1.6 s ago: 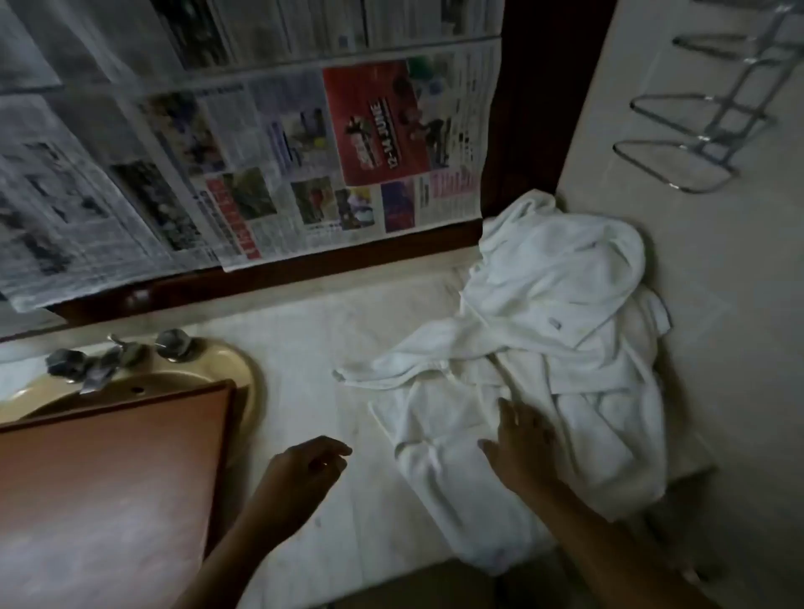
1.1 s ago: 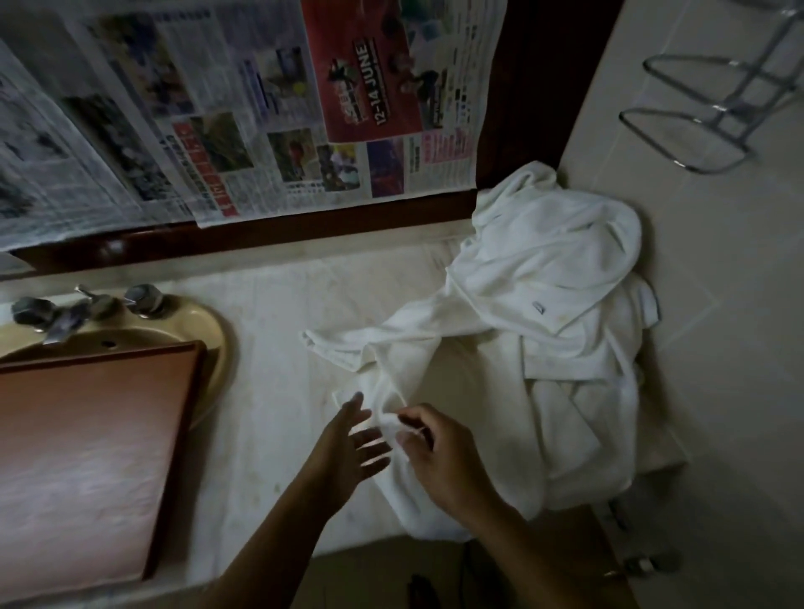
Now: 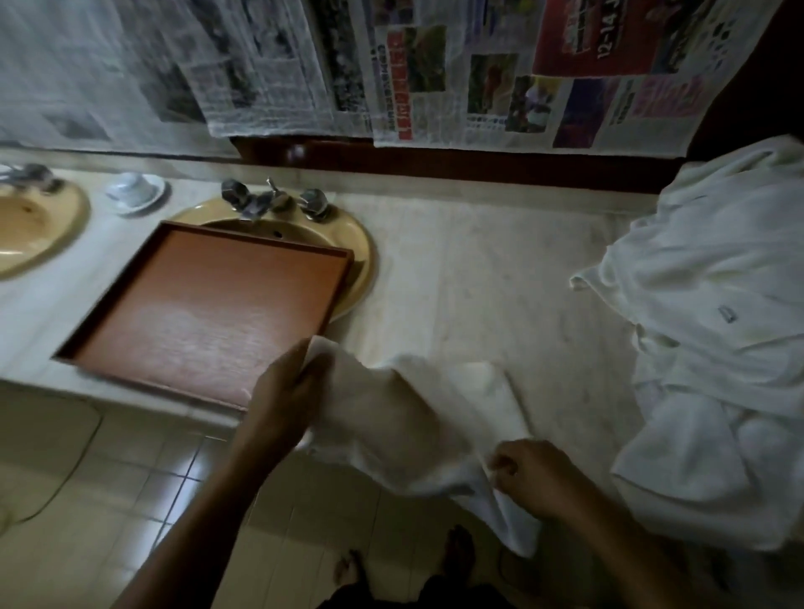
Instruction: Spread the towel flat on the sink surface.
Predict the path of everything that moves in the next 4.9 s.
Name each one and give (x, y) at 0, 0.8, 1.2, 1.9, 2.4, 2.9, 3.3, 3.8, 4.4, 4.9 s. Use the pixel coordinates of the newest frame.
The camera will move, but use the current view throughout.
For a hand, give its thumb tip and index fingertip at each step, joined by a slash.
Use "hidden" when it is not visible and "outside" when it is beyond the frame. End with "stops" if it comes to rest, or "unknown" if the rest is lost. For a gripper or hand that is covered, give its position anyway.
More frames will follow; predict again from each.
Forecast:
white hand towel: (415, 427) (351, 463) (350, 445) (377, 427) (360, 447) (285, 455) (288, 442) (396, 447) (474, 402) (491, 355)
left hand: (326, 352)/(337, 357) (194, 404)/(194, 413) (137, 364)/(145, 373) (140, 337)/(152, 322) (211, 388)/(216, 397) (172, 390)/(182, 403) (97, 297)/(136, 313) (199, 342)/(216, 369) (317, 285)/(323, 284) (366, 170)/(362, 181)
right hand: (494, 468)/(487, 458) (302, 446)/(330, 452) (433, 452)/(448, 473) (508, 412)/(493, 422) (246, 395)/(242, 387) (237, 435)/(265, 423) (228, 505)/(277, 474) (544, 505)/(573, 492) (688, 353)/(698, 352) (715, 222)/(717, 205)

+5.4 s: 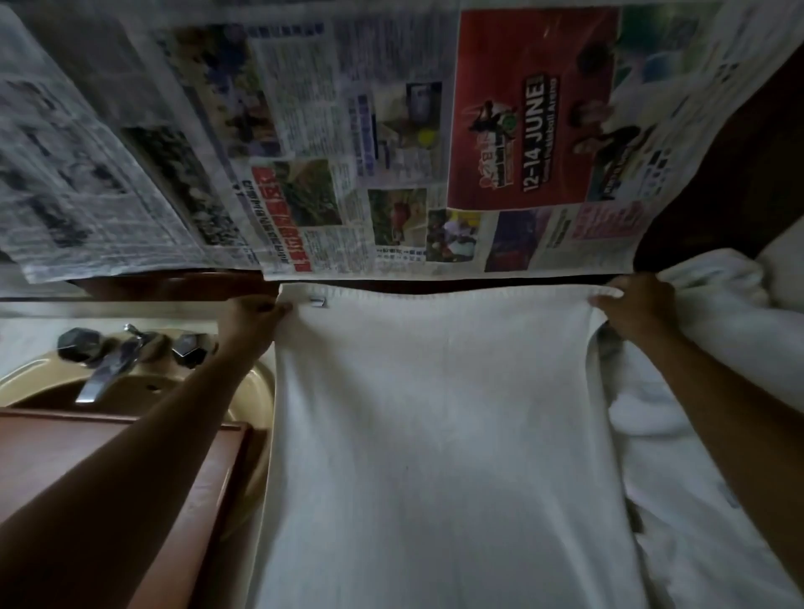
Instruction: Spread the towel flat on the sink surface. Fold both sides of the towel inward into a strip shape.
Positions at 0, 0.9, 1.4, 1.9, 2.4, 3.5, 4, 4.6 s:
white hand towel: (442, 465) (436, 495) (427, 522) (427, 522) (427, 522) (416, 524) (409, 539) (408, 545)
left hand: (288, 306)/(287, 314) (350, 361)/(337, 333) (389, 498)/(384, 452) outside/(394, 558) outside/(330, 593) outside/(498, 572) (621, 566)/(599, 541) (613, 563)/(602, 579)
right hand: (586, 297)/(602, 298) (505, 356)/(519, 336) (467, 514)/(470, 470) (466, 606)/(474, 547) outside/(564, 572) (572, 488)/(570, 456) (569, 393)/(570, 397) (548, 336)/(546, 331)

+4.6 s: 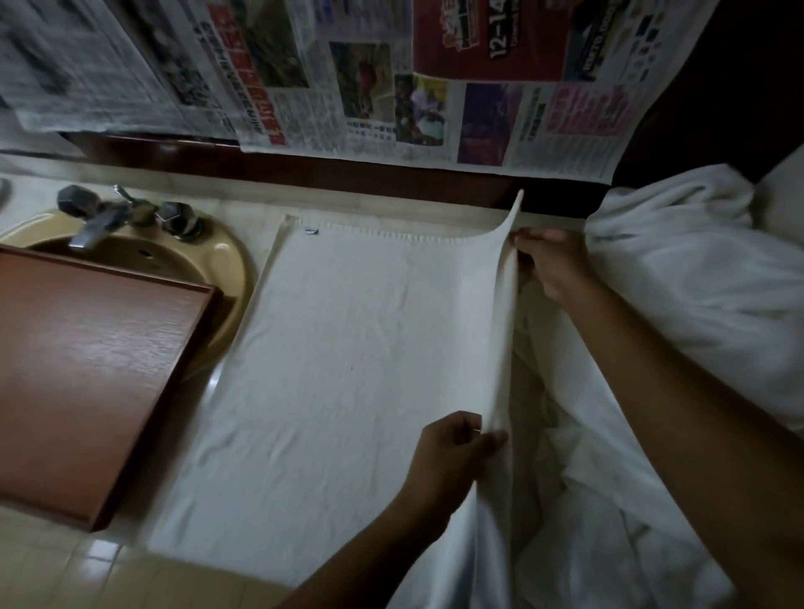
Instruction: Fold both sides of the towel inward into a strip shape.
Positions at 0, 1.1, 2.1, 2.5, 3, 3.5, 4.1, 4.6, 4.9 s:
white hand towel: (358, 421) (353, 412) (349, 413) (337, 410) (325, 426) (341, 417) (355, 422) (355, 423) (353, 430)
left hand: (501, 431)/(492, 445) (209, 379)/(210, 385) (209, 492)/(211, 486) (216, 544)/(210, 548) (172, 542)/(180, 542) (170, 504)/(172, 515) (202, 488)/(199, 487) (234, 405)/(232, 403) (265, 323)/(263, 326)
right hand: (511, 242)/(510, 237) (288, 242)/(297, 241) (381, 436)/(398, 436) (297, 588)/(319, 559) (307, 590)/(313, 588) (372, 517)/(377, 523) (387, 502)/(400, 508) (387, 428)/(409, 429) (400, 329)/(418, 338)

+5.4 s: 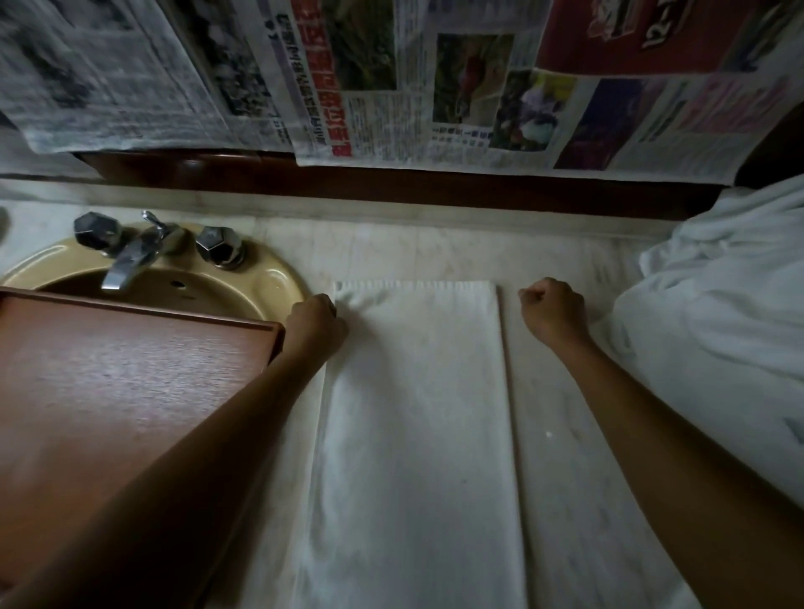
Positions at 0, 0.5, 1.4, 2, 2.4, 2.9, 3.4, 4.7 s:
white hand towel: (415, 458) (419, 454) (433, 433) (433, 433) (439, 425) (439, 451) (433, 443) (433, 491)
left hand: (334, 323)/(330, 319) (348, 301)/(342, 304) (419, 326)/(417, 292) (327, 487)/(330, 475) (328, 608)/outside outside outside outside
right hand: (523, 293)/(525, 301) (483, 300)/(504, 306) (457, 320)/(465, 289) (512, 435)/(526, 406) outside outside/(538, 597) outside/(541, 593) outside

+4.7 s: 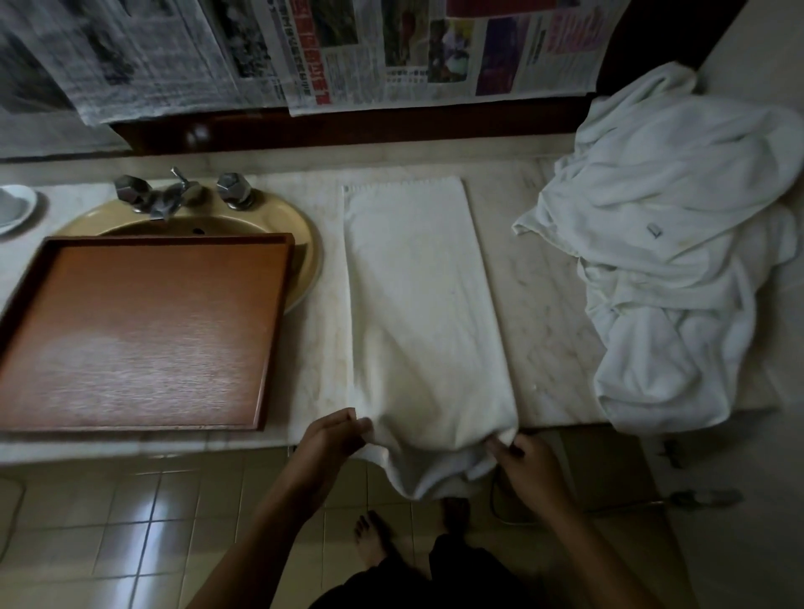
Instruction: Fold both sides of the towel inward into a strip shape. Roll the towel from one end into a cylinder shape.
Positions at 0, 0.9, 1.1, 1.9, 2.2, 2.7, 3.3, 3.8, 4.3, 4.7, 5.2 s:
white hand towel: (425, 345) (422, 333) (421, 330) (427, 328) (429, 321) (430, 317) (422, 295) (421, 274) (422, 283) (422, 288) (423, 294)
left hand: (369, 426)/(374, 441) (363, 410)/(359, 417) (364, 410)/(356, 420) (374, 413)/(355, 426) (412, 375)/(402, 349) (416, 375)/(404, 338) (403, 268)/(396, 244) (399, 327)/(391, 297) (347, 395)/(335, 385) (347, 393)/(351, 407) (361, 417)/(356, 428)
right hand: (492, 447)/(495, 459) (495, 394)/(500, 397) (503, 390)/(507, 392) (509, 395)/(516, 393) (439, 386)/(440, 350) (453, 364)/(458, 328) (432, 257)/(436, 237) (441, 327)/(441, 298) (486, 386)/(493, 363) (489, 428)/(483, 398) (516, 396)/(509, 390)

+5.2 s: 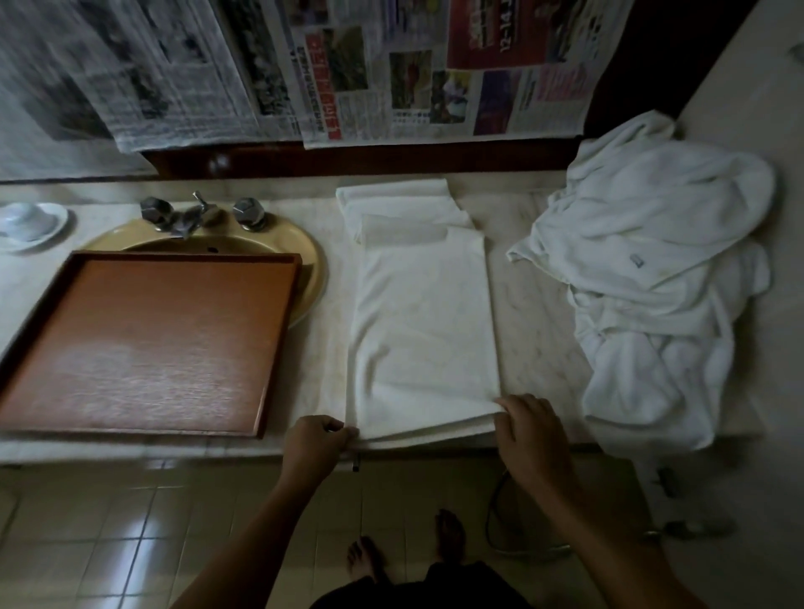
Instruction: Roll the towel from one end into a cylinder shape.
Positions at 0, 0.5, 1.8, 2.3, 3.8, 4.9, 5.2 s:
left hand: (357, 429)/(351, 439) (361, 439)/(358, 453) (393, 390)/(378, 363) (407, 359)/(399, 325) (373, 397)/(370, 364) (370, 465)/(380, 455) (367, 436)/(368, 430)
right hand: (505, 414)/(499, 408) (502, 442)/(508, 430) (449, 405)/(453, 370) (458, 349)/(471, 319) (510, 393)/(512, 367) (512, 445)/(499, 437) (506, 428)/(500, 428)

